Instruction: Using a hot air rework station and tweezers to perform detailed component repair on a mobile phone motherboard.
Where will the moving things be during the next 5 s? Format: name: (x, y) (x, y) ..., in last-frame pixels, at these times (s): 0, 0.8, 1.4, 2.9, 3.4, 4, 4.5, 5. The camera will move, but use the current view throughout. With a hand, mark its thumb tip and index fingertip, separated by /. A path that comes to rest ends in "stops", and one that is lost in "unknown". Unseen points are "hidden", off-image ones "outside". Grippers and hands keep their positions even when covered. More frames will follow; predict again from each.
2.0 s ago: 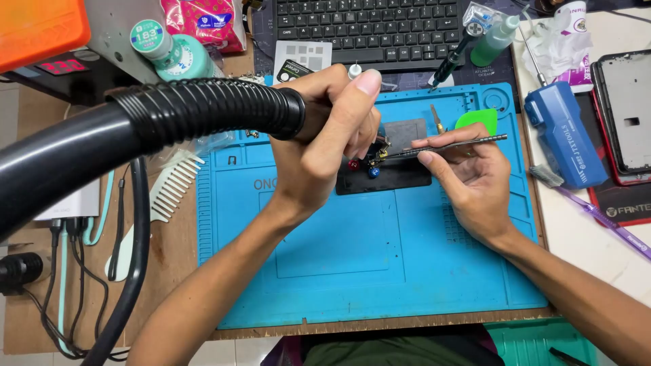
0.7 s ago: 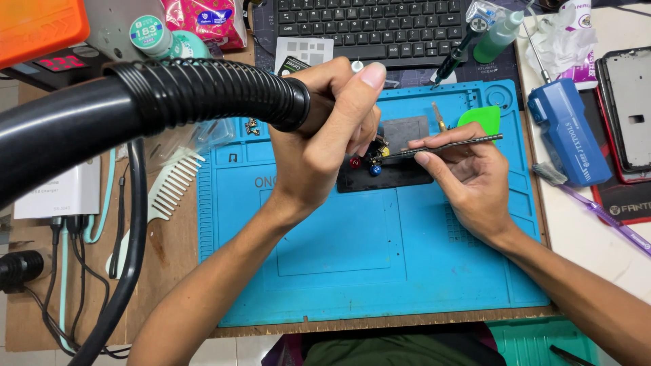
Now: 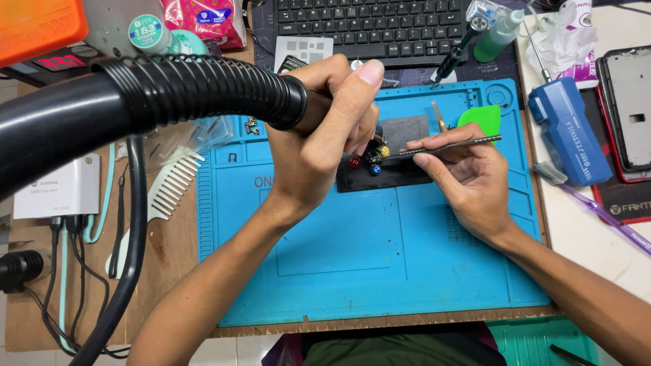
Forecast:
black hot air gun with hose: (314, 112) (315, 112) (314, 112) (329, 112) stops
left hand: (376, 70)/(332, 129) (376, 72)/(332, 128) (377, 69)/(332, 129) (390, 77)/(347, 139) (393, 78)/(347, 139) stops
right hand: (420, 157)/(426, 147) (416, 163)/(425, 153) (418, 161)/(430, 152) (418, 157)/(429, 148) (419, 159)/(428, 148) (419, 157)/(430, 148) (419, 156)/(430, 148) (426, 151)/(439, 141)

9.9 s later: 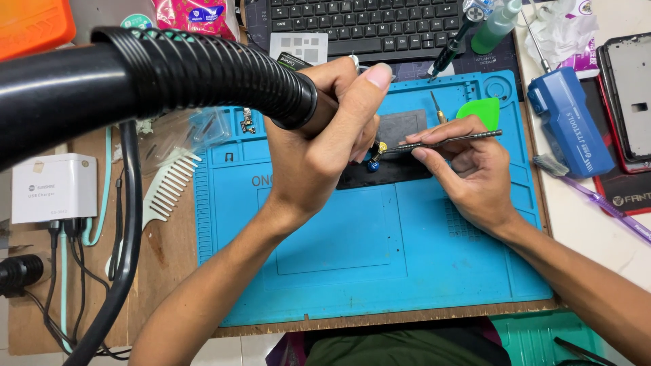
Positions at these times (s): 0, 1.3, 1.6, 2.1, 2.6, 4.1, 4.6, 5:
black hot air gun with hose: (321, 113) (322, 113) (322, 112) (322, 112) (324, 112) (151, 91) (159, 79) (110, 28)
dark metal tweezers: (440, 142) (439, 143) (441, 142) (440, 143) (451, 137) (293, 84) stops
left hand: (384, 75)/(342, 138) (384, 73)/(339, 135) (384, 75)/(342, 137) (384, 74)/(339, 136) (387, 75)/(344, 139) (121, 2)/(123, 43) (143, 19)/(135, 42) (156, 20)/(149, 51)
right hand: (417, 152)/(428, 143) (417, 153)/(426, 144) (416, 152)/(428, 143) (416, 152)/(428, 143) (425, 146)/(437, 136) (274, 101)/(279, 89) stops

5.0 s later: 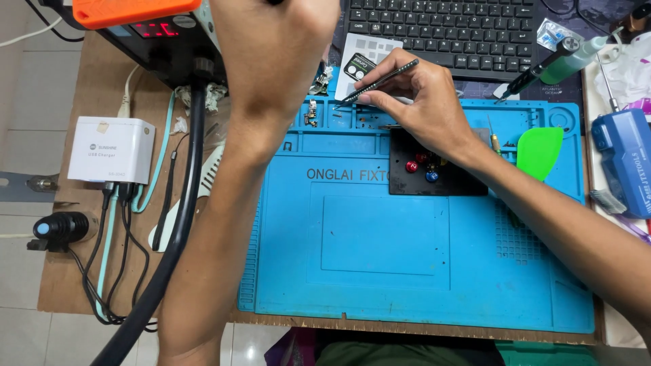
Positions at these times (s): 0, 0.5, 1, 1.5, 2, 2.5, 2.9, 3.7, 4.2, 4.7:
black hot air gun with hose: (275, 2) (279, 2) (283, 3) (316, 37) (396, 58) (437, 84) (442, 86) (375, 123) (346, 136) (333, 146)
dark metal tweezers: (376, 83) (375, 85) (375, 85) (429, 105) (523, 134) (524, 133) (516, 133) (539, 161) stops
left hand: (314, 2)/(304, 30) (300, 20)/(287, 52) outside/(304, 49) outside/(327, 53) (481, 9)/(419, 83) (521, 50)/(455, 112) (524, 53)/(458, 115) (405, 65)/(376, 130) (389, 97)/(362, 148) (355, 105)/(342, 153)
right hand: (357, 96)/(362, 88) (357, 95)/(362, 87) (355, 97)/(361, 89) (408, 116)/(412, 104) (513, 141)/(522, 129) (540, 132)/(526, 127) (533, 134)/(520, 129) (517, 171)/(528, 155) (516, 170)/(526, 152) (517, 169)/(521, 155)

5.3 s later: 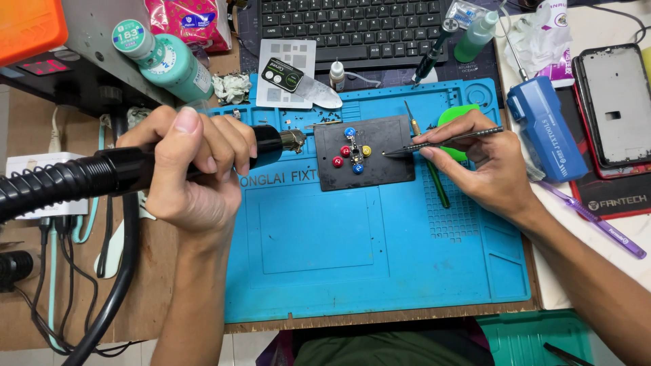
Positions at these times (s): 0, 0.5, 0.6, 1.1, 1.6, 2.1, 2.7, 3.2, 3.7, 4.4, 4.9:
black hot air gun with hose: (181, 160) (182, 160) (183, 160) (183, 159) (184, 159) (188, 159) (273, 121) (321, 105) (322, 108) (319, 113) (327, 116)
dark metal tweezers: (442, 141) (442, 141) (442, 141) (443, 148) (439, 151) (439, 149) (449, 143) (438, 148) (421, 142) (433, 137) (434, 136)
left hand: (194, 119)/(199, 165) (194, 119)/(201, 165) (194, 119)/(201, 165) (196, 120)/(201, 165) (196, 120)/(201, 165) (202, 116)/(206, 165) (331, 81)/(301, 140) (391, 73)/(343, 134) (386, 76)/(334, 131) (382, 81)/(333, 138) (389, 81)/(336, 136)
right hand: (425, 153)/(429, 139) (425, 154)/(429, 139) (425, 153)/(429, 138) (423, 157)/(431, 142) (419, 161)/(425, 147) (419, 159)/(428, 146) (427, 155)/(434, 140) (418, 159)/(426, 143) (404, 153)/(404, 140) (413, 149)/(420, 133) (413, 148)/(419, 134)

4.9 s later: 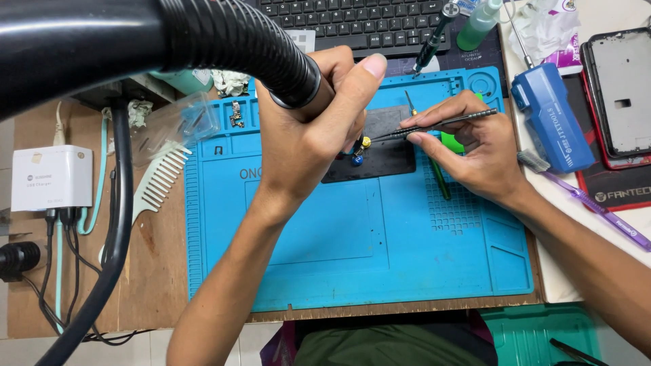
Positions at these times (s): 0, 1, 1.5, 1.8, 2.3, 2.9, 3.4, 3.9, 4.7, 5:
dark metal tweezers: (433, 125) (433, 125) (433, 126) (433, 126) (433, 127) (432, 126) (432, 127) (433, 128) (427, 131) (418, 134)
right hand: (412, 137)/(418, 123) (412, 137)/(419, 123) (413, 138)/(420, 123) (412, 137)/(419, 123) (413, 136)/(417, 124) (412, 137)/(418, 123) (412, 138)/(419, 124) (412, 136)/(416, 124) (405, 143)/(412, 129) (397, 144)/(404, 131)

